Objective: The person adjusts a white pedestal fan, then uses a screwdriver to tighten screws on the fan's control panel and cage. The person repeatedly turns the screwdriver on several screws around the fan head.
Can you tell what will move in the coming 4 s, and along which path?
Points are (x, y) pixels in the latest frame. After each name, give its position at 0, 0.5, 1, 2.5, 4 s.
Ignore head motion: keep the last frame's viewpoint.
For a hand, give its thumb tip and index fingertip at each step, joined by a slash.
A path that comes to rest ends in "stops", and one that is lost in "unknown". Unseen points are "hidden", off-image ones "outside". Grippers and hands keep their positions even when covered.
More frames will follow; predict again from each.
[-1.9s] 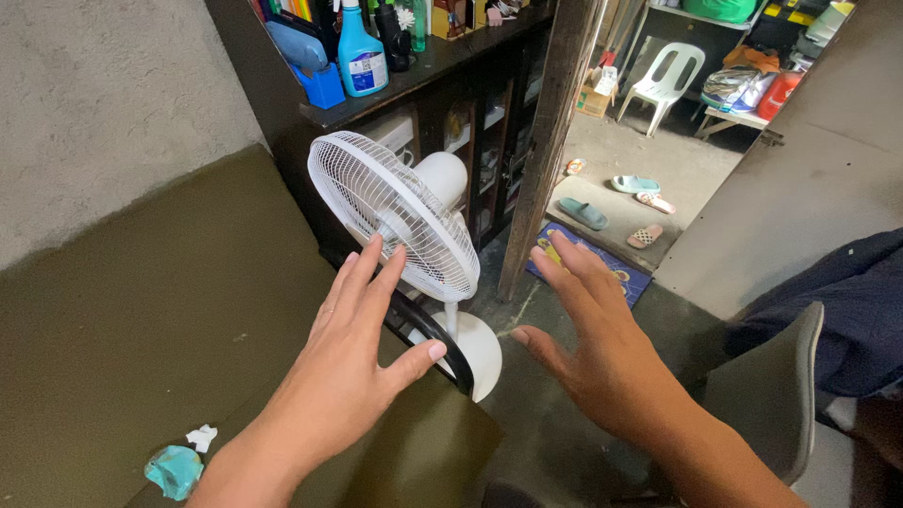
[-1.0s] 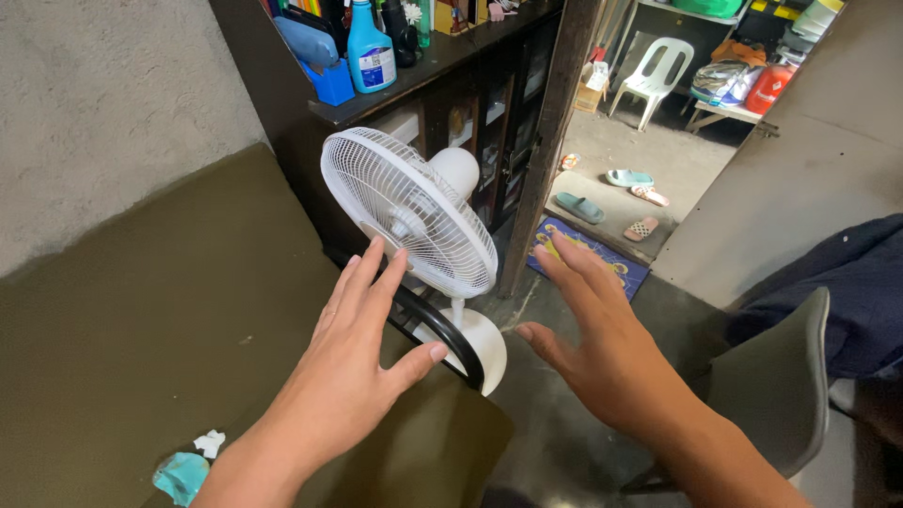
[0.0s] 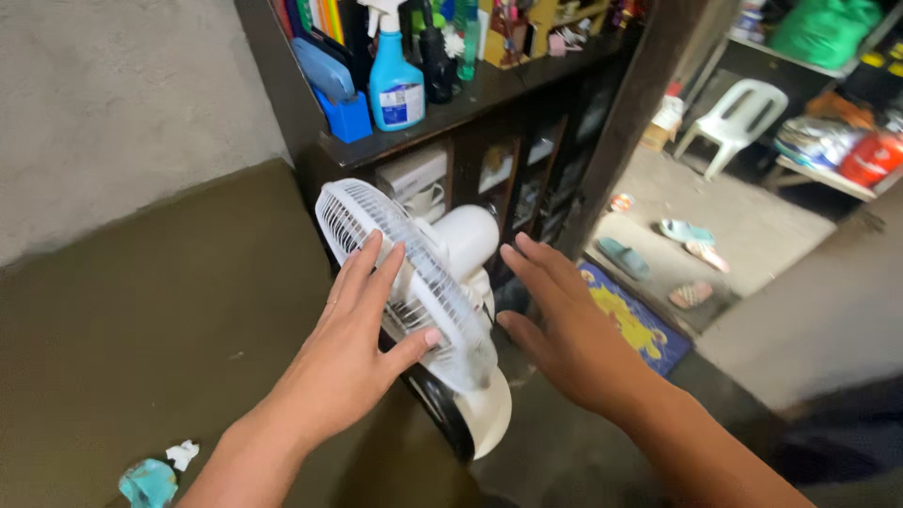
white pedestal fan: (435, 289) (435, 289) (413, 287) (444, 278) (451, 291)
left hand: (434, 335)/(397, 241) (429, 293)/(382, 214) (385, 299)/(337, 194) (454, 288)/(426, 178) (387, 369)/(380, 312)
right hand: (503, 327)/(505, 253) (497, 278)/(494, 221) (467, 263)/(449, 211) (496, 265)/(472, 221) (496, 366)/(548, 310)

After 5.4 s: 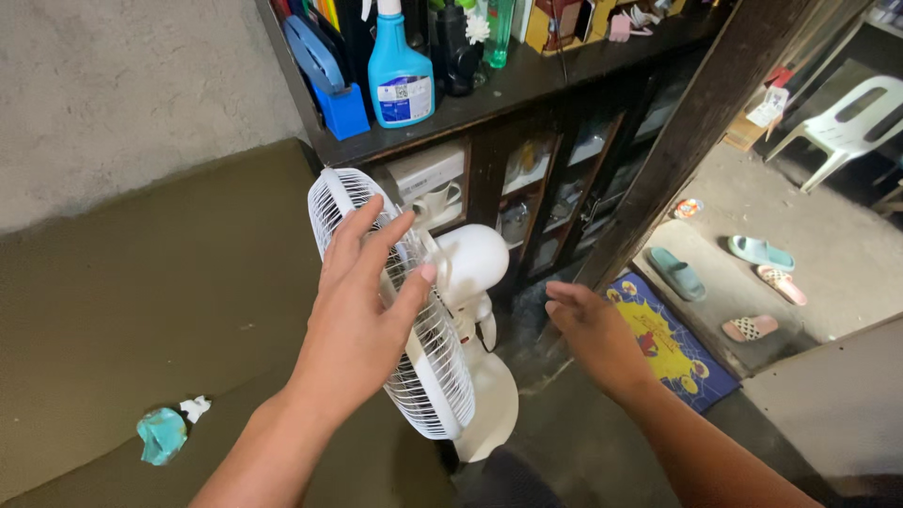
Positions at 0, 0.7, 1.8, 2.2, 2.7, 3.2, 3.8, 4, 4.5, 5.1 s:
left hand: (428, 273)/(406, 218) (521, 202)/(494, 135) (567, 65)/(528, 2) outside outside outside outside outside outside outside
right hand: (551, 309)/(553, 290) (590, 178)/(587, 148) (637, 37)/outside outside outside outside outside outside outside outside

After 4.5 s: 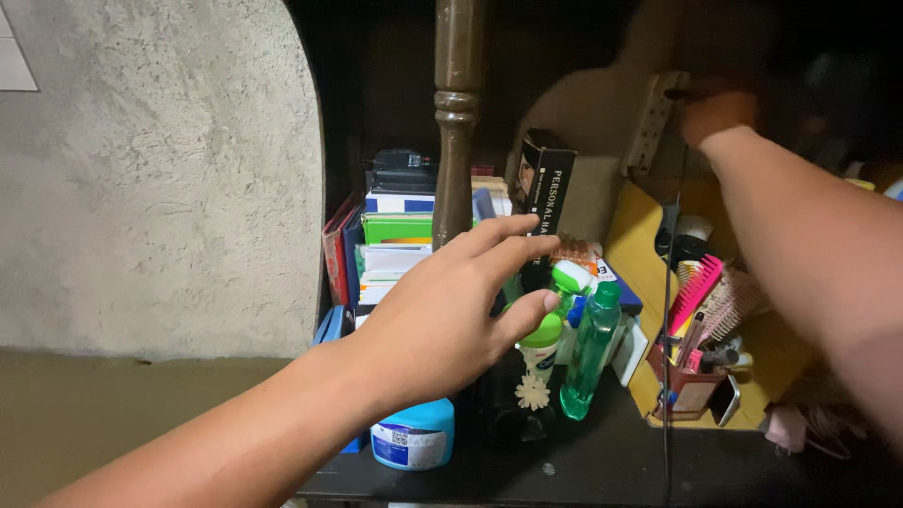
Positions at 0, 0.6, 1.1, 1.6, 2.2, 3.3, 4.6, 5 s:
black power plug with cord: (679, 95) (755, 69) outside hidden hidden hidden hidden hidden
left hand: (551, 304)/(550, 242) (564, 323)/(565, 247) (552, 493)/(549, 349) outside unknown
right hand: (685, 102)/(689, 90) (749, 65)/(756, 55) (862, 36)/(887, 27) (582, 319)/(587, 250) outside outside outside outside

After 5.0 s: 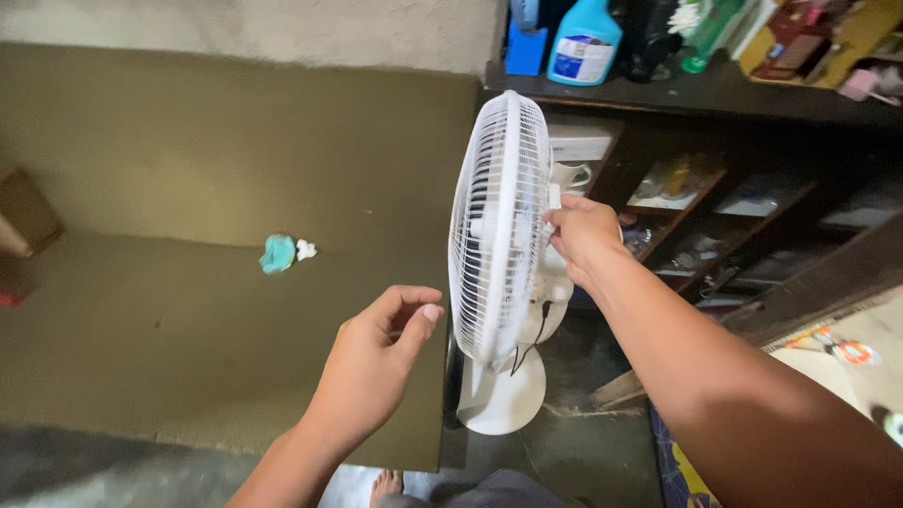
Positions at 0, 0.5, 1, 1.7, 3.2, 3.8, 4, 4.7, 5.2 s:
white pedestal fan: (508, 254) (559, 301) (568, 424) outside outside outside outside outside outside
left hand: (432, 309)/(435, 300) (402, 315)/(414, 309) (418, 382)/(438, 369) outside outside outside outside outside outside
right hand: (549, 217)/(546, 200) (642, 265)/(631, 254) (696, 413)/(665, 387) outside outside outside outside outside outside

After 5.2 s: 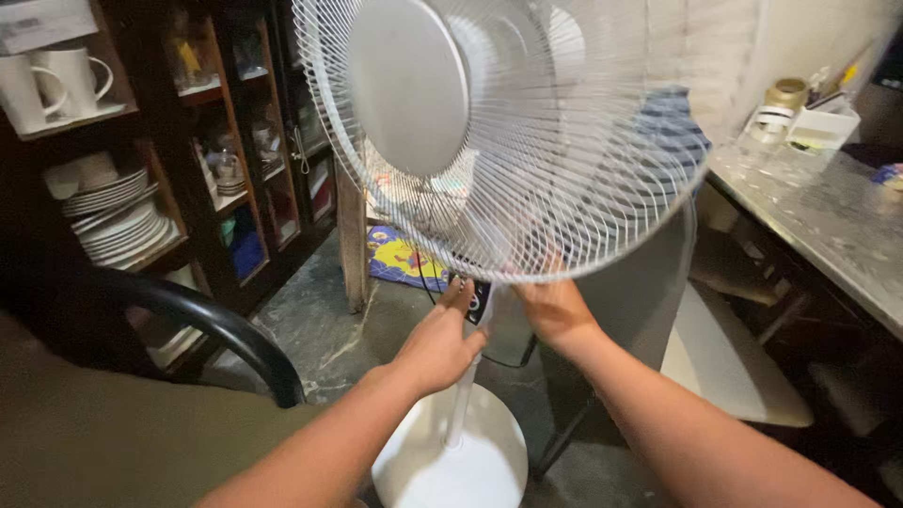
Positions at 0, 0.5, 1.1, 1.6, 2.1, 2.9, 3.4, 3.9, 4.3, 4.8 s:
white pedestal fan: (494, 190) (483, 199) (481, 199) (478, 209) (473, 209) (480, 200) stops
left hand: (484, 331)/(461, 282) (482, 340)/(465, 290) (483, 345)/(469, 291) (472, 345)/(467, 292) (471, 343)/(465, 292) (468, 346)/(466, 295) (469, 343)/(466, 290) stops
right hand: (510, 283)/(507, 271) (508, 272)/(493, 262) (517, 257)/(493, 236) (511, 262)/(487, 245) (510, 263)/(488, 248) (507, 266)/(489, 251) (500, 258)/(492, 244) (493, 260)/(483, 244) (495, 256)/(514, 234) (501, 261)/(487, 246)

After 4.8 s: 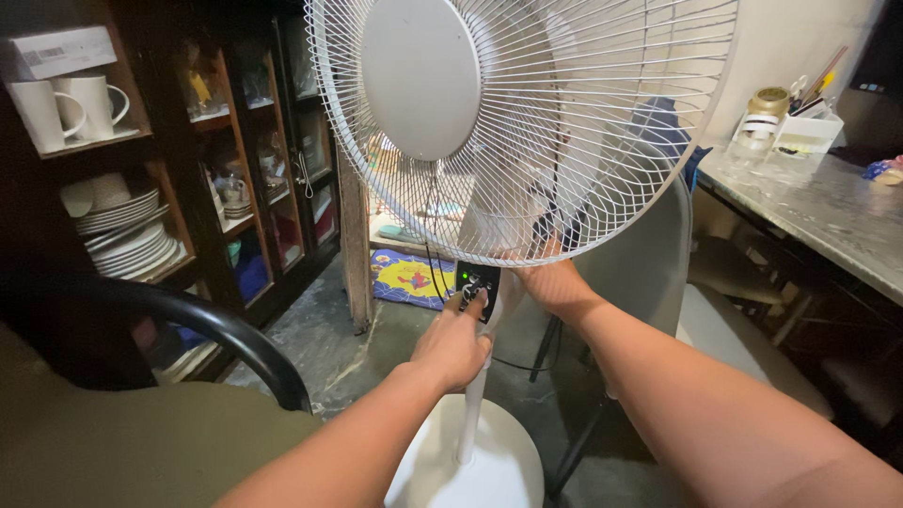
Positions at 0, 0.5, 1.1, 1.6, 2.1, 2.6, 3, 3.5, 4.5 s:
left hand: (486, 339)/(480, 292) (482, 325)/(479, 283) (488, 321)/(480, 282) (485, 324)/(478, 285) (486, 322)/(478, 283) (486, 321)/(477, 283) (484, 321)/(475, 284) (484, 322)/(475, 284) (471, 319)/(457, 278)
right hand: (509, 262)/(493, 248) (502, 261)/(525, 232) (498, 259)/(515, 235) (494, 262)/(480, 247) (499, 263)/(485, 248) (492, 254)/(509, 229) (488, 262)/(475, 243) (497, 261)/(484, 252) (496, 256)/(495, 236)

